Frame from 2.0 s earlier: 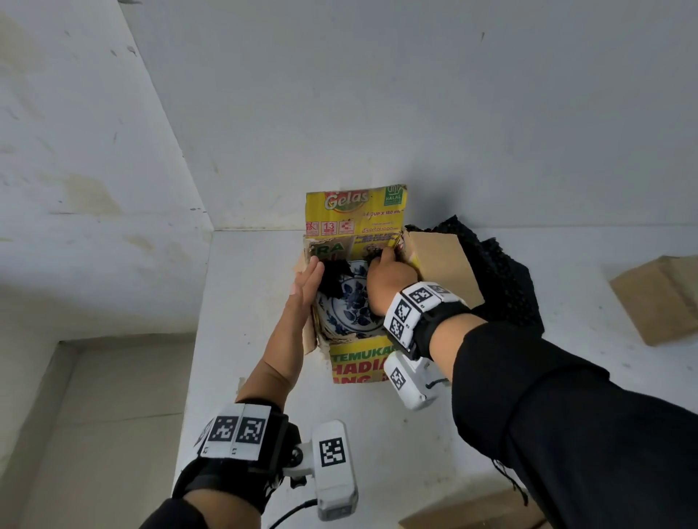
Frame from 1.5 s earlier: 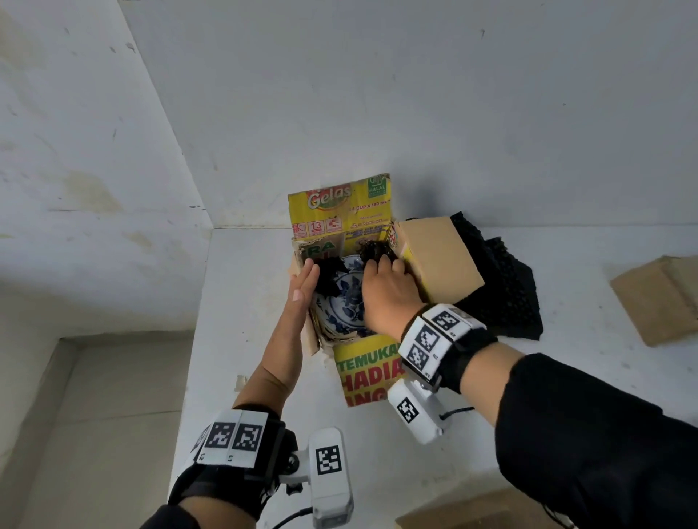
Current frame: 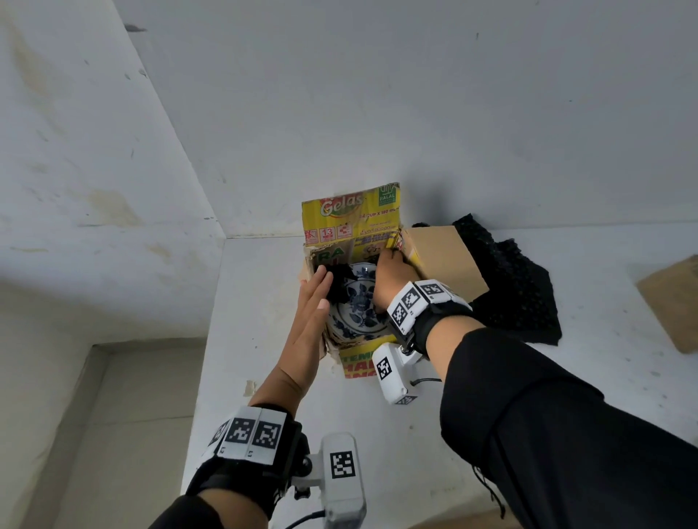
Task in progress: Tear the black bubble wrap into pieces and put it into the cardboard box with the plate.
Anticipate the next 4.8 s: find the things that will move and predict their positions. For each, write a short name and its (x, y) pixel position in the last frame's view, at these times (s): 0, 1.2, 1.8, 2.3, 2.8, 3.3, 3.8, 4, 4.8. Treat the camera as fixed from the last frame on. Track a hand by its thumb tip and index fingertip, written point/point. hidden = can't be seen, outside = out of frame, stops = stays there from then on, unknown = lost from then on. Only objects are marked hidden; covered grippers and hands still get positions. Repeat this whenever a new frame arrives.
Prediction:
cardboard box with yellow printed flaps: (358, 297) (366, 300) (369, 301) (393, 287) stops
crumpled black bubble wrap piece: (473, 235) (473, 235) (473, 235) (473, 235) (488, 244) (546, 240) (604, 195) (560, 199) (375, 282)
left hand: (327, 299)/(332, 270) (334, 304)/(337, 273) (335, 298)/(332, 273) (490, 278)/(477, 236) (516, 289)/(519, 238) (546, 249)/(549, 214) (611, 197)/(603, 184) (597, 219)/(574, 181) (354, 285)/(372, 254)
right hand: (378, 295)/(387, 245) (368, 308)/(384, 265) (376, 314)/(366, 283) (503, 277)/(485, 256) (502, 295)/(509, 265) (587, 244)/(585, 237) (622, 216)/(640, 165) (586, 211)/(589, 168) (405, 282)/(380, 269)

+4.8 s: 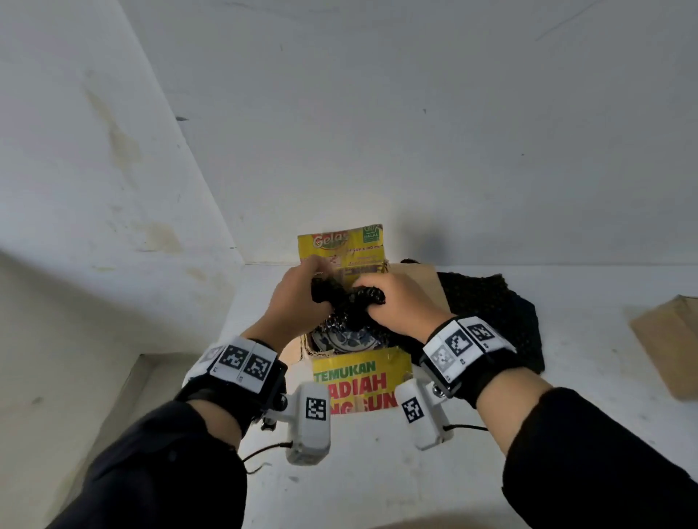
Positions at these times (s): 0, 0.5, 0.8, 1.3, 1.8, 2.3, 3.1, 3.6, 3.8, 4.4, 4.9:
crumpled black bubble wrap piece: (347, 302) (321, 334) (318, 336) (317, 337) (320, 344) (320, 343) (318, 346) (327, 347) (326, 343) (347, 344) (347, 344)
left hand: (324, 302)/(338, 277) (313, 290)/(319, 283) (309, 292)/(312, 287) (303, 297)/(315, 284) (305, 306)/(306, 288) (304, 307)/(309, 286) (305, 308)/(310, 286) stops
right hand: (367, 302)/(347, 291) (316, 341)/(326, 344) (319, 341)/(330, 347) (316, 333)/(327, 337) (324, 340)/(333, 336) (329, 343)/(331, 342) (322, 345)/(327, 336) (356, 345)/(362, 354) (352, 348)/(360, 354) (325, 334)/(327, 303) (324, 349)/(326, 308)

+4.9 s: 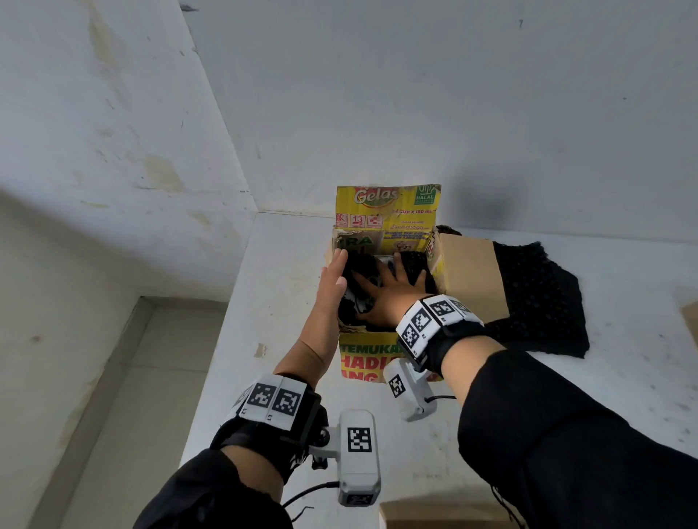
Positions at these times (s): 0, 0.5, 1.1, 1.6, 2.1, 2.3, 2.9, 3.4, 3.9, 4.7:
large black bubble wrap sheet: (534, 298) (534, 298) (534, 298) (499, 291) (507, 294) (517, 302) (569, 316) (584, 276) (415, 283) (414, 280)
left hand: (348, 275)/(349, 248) (380, 271)/(362, 234) (583, 362)/(588, 319) (495, 319)/(471, 279) (487, 319)/(473, 291) (496, 323)/(477, 290) (540, 310)/(543, 287) (536, 257)/(544, 245) (348, 290)/(345, 267) (294, 246)/(329, 244)
right hand: (350, 315)/(352, 270) (397, 276)/(388, 264) (557, 324)/(543, 309) (499, 313)/(493, 271) (509, 321)/(505, 285) (531, 314)/(523, 299) (593, 319)/(591, 288) (644, 258)/(655, 228) (465, 253)/(468, 233) (347, 310)/(343, 267)

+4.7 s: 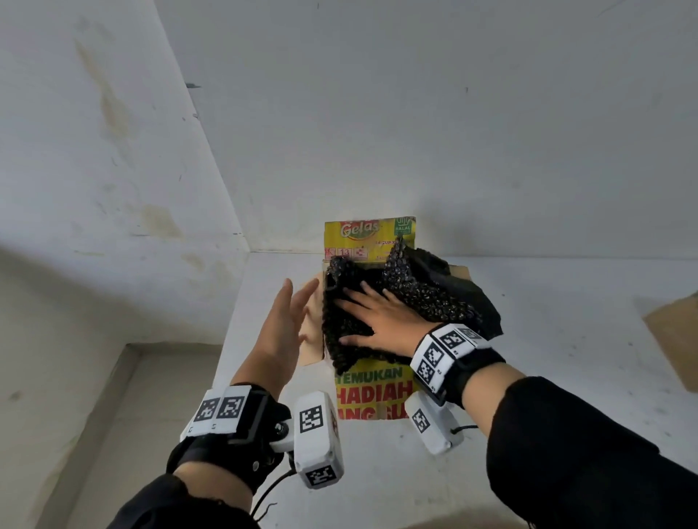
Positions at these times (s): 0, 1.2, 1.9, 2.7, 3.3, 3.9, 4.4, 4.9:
large black bubble wrap sheet: (401, 305) (392, 304) (371, 311) (366, 309) (369, 314) (374, 309) (380, 319) (380, 319)
left hand: (289, 280)/(321, 276) (317, 301)/(331, 284) (327, 293)/(331, 279) (327, 292)/(329, 278) (330, 293)/(325, 285) (328, 296)/(339, 284) (283, 317)/(293, 327) (321, 372)/(352, 339)
right hand: (340, 338)/(335, 297) (361, 316)/(366, 278) (369, 326)/(366, 290) (342, 340)/(342, 278) (350, 340)/(347, 295) (351, 334)/(367, 309) (474, 280)/(481, 264) (438, 326)/(410, 321)

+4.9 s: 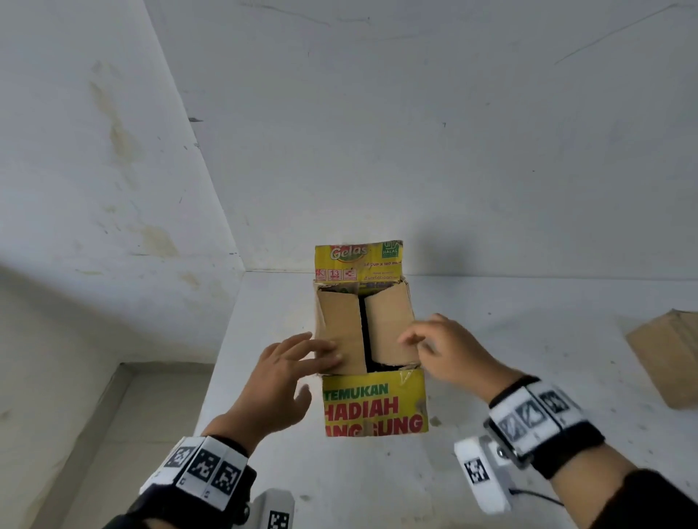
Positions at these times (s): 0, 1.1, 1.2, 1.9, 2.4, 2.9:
cardboard box with yellow printed flaps: (366, 333) (367, 334) (365, 333) (366, 332) (363, 332) (386, 375)
left hand: (309, 388)/(339, 355) (345, 393)/(344, 362) (345, 384)/(343, 364) (340, 347)/(329, 305) (341, 349)/(333, 317) (356, 340)/(306, 254)
right hand: (422, 343)/(396, 338) (393, 309)/(374, 291) (386, 298)/(378, 292) (399, 321)/(379, 315) (365, 367)/(348, 325) (501, 370)/(479, 361)

